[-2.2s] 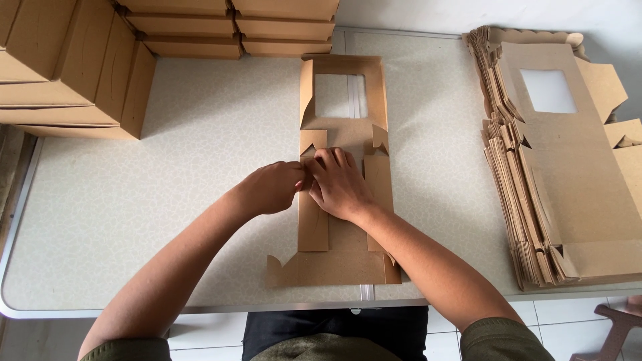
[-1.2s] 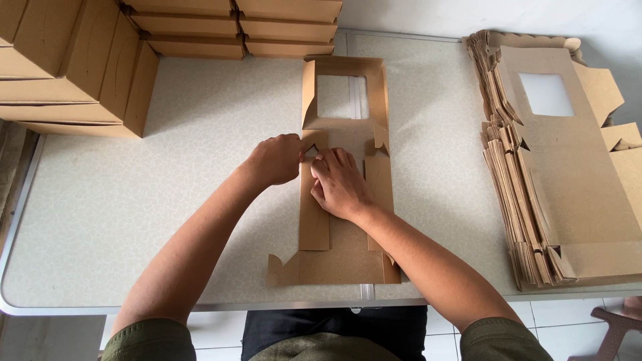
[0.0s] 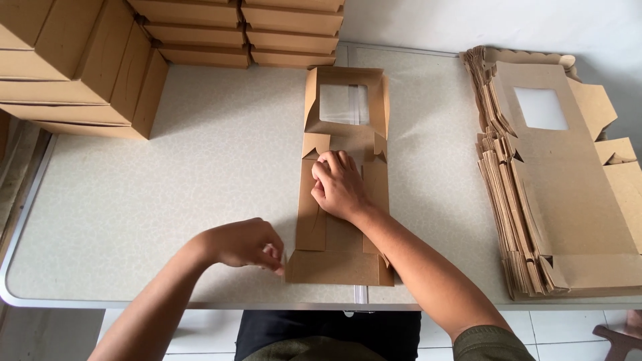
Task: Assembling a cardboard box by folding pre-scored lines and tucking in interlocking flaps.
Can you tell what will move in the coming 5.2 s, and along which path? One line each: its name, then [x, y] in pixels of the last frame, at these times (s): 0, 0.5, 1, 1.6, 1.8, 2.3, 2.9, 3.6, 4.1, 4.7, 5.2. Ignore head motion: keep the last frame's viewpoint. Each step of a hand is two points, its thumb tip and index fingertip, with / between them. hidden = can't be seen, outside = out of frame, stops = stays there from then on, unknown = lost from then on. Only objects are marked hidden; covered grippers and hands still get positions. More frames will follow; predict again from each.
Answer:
left hand: [282, 270]/[283, 269] [299, 266]/[301, 264] [291, 276]/[293, 277] [278, 273]/[306, 274] [286, 265]/[289, 269] [293, 233]/[293, 237] [374, 210]/[351, 215] [382, 220]/[374, 214] [387, 206]/[384, 181] [389, 222]/[386, 191] [393, 227]/[392, 189]
right hand: [322, 184]/[323, 180] [308, 270]/[317, 243] [316, 287]/[322, 256] [314, 286]/[318, 255] [316, 284]/[316, 253] [367, 176]/[358, 172] [396, 231]/[398, 232] [393, 268]/[400, 257] [396, 253]/[399, 242] [398, 252]/[397, 244] [402, 242]/[403, 234]

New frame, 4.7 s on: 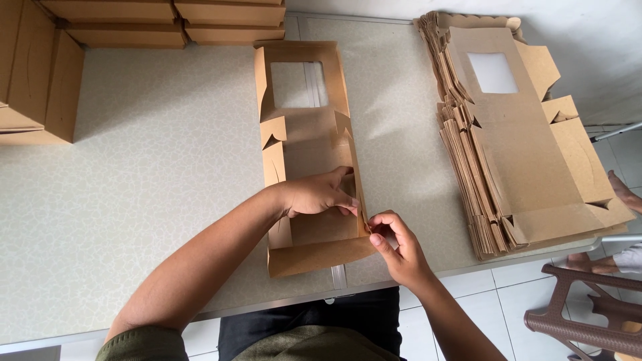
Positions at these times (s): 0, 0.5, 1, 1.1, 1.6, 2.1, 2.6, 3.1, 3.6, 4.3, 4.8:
left hand: [360, 205]/[354, 173] [364, 210]/[360, 169] [357, 197]/[369, 171] [347, 180]/[361, 153] [271, 170]/[276, 142] [283, 187]/[289, 146] [278, 187]/[283, 144] [279, 190]/[282, 141] [278, 189]/[282, 142] [279, 194]/[280, 146] [246, 185]/[270, 147]
right hand: [372, 233]/[370, 225] [375, 222]/[374, 214] [379, 205]/[370, 193] [384, 203]/[374, 194] [279, 272]/[299, 253] [257, 259]/[270, 257] [249, 273]/[275, 259] [256, 257]/[271, 242] [256, 259]/[269, 240] [276, 234]/[269, 207] [362, 139]/[345, 108]

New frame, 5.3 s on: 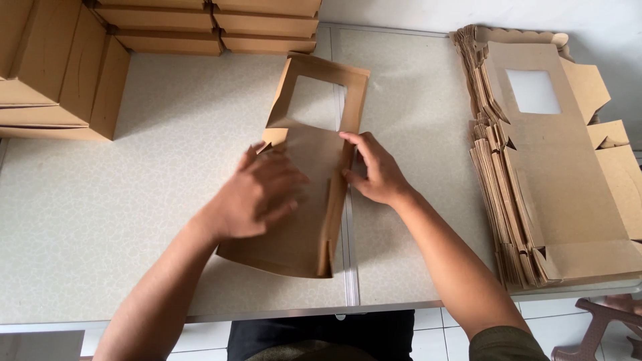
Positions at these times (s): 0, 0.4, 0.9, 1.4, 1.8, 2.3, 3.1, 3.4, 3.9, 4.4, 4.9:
brown cardboard box with window lid: [301, 170] [295, 172] [293, 168] [290, 169] [294, 169] [292, 170] [334, 167] [332, 167] [331, 167] [331, 169] [337, 174]
left hand: [300, 206]/[308, 183] [305, 245]/[327, 219] [302, 250]/[328, 215] [300, 249]/[329, 213] [301, 254]/[332, 218] [299, 246]/[335, 211] [285, 179]/[291, 146] [297, 188]/[283, 156] [296, 191]/[277, 162] [290, 179]/[288, 160] [298, 187]/[302, 168]
right hand: [347, 173]/[341, 135] [343, 174]/[335, 147] [337, 173]/[326, 167] [334, 180]/[324, 187] [338, 169]/[333, 172] [339, 180]/[332, 189] [386, 156]/[388, 171] [382, 157]/[383, 171] [380, 157]/[379, 171] [379, 161]/[370, 169] [386, 163]/[372, 168]

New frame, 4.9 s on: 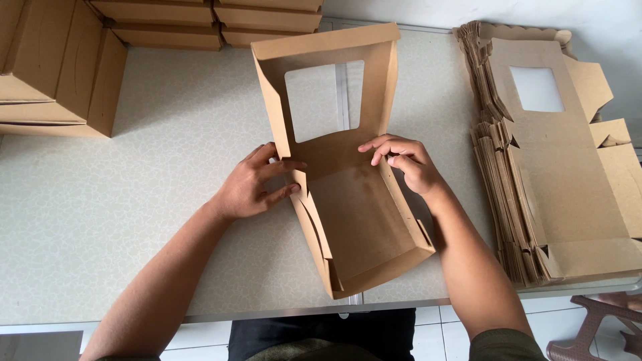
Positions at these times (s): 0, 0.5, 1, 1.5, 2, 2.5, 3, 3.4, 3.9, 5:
brown cardboard box with window lid: [341, 172] [344, 179] [339, 173] [317, 167] [299, 164] [299, 166] [292, 166] [296, 157] [287, 131] [298, 110]
left hand: [302, 186]/[305, 167] [304, 193]/[312, 180] [319, 213]/[302, 158] [272, 167]/[279, 137] [257, 153]/[267, 128] [255, 148]/[267, 131] [245, 139]/[256, 130] [242, 139]/[252, 129] [225, 133]/[233, 121] [264, 136]/[254, 124]
right hand: [390, 161]/[376, 167] [395, 156]/[379, 167] [380, 154]/[361, 152] [367, 156]/[359, 155] [349, 173]/[337, 180] [350, 182]/[339, 190] [341, 190]/[330, 198] [350, 170]/[334, 176] [365, 169]/[345, 165] [359, 168]/[348, 173]

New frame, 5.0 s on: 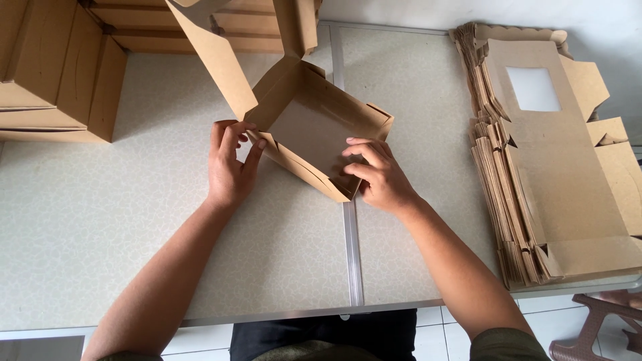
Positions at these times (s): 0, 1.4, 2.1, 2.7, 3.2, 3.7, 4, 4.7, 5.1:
brown cardboard box with window lid: [296, 112] [298, 115] [322, 125] [306, 117] [288, 117] [314, 150] stops
left hand: [263, 139]/[253, 128] [270, 144]/[266, 136] [274, 150]/[282, 148] [269, 143]/[263, 133] [254, 147]/[248, 128] [266, 155]/[274, 138] [267, 161]/[275, 153] [266, 156]/[271, 147] [270, 155]/[256, 139]
right hand: [358, 169]/[347, 174] [354, 168]/[344, 175] [349, 172]/[343, 180] [358, 178]/[332, 183] [401, 155]/[394, 151] [367, 150]/[359, 136] [365, 156]/[362, 147] [366, 159]/[365, 155] [371, 150]/[384, 139]

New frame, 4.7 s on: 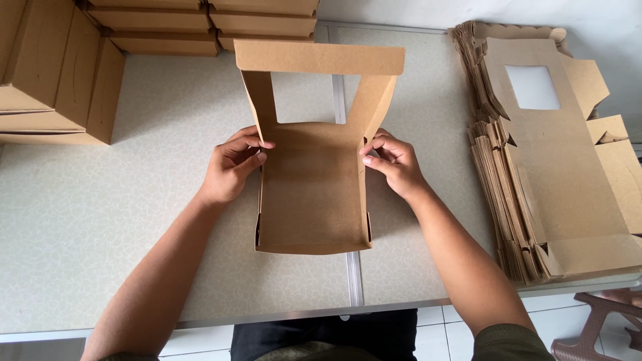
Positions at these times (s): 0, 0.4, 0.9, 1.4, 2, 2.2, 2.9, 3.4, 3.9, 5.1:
brown cardboard box with window lid: [314, 152] [314, 151] [317, 161] [314, 161] [324, 162] [326, 159] [327, 151] [345, 147] [340, 148] [339, 146]
left hand: [265, 157]/[270, 148] [269, 156]/[254, 140] [275, 161]/[249, 125] [263, 155]/[253, 118] [263, 156]/[266, 122] [263, 151]/[265, 120] [271, 154]/[265, 116] [278, 167]/[287, 129] [280, 159]/[278, 122] [283, 175]/[279, 126]
right hand: [365, 159]/[364, 155] [370, 151]/[383, 139] [372, 149]/[394, 136] [367, 149]/[389, 119] [386, 148]/[398, 113] [383, 149]/[401, 107] [379, 146]/[376, 117] [406, 129]/[399, 105] [400, 131]/[389, 108] [398, 131]/[387, 110]

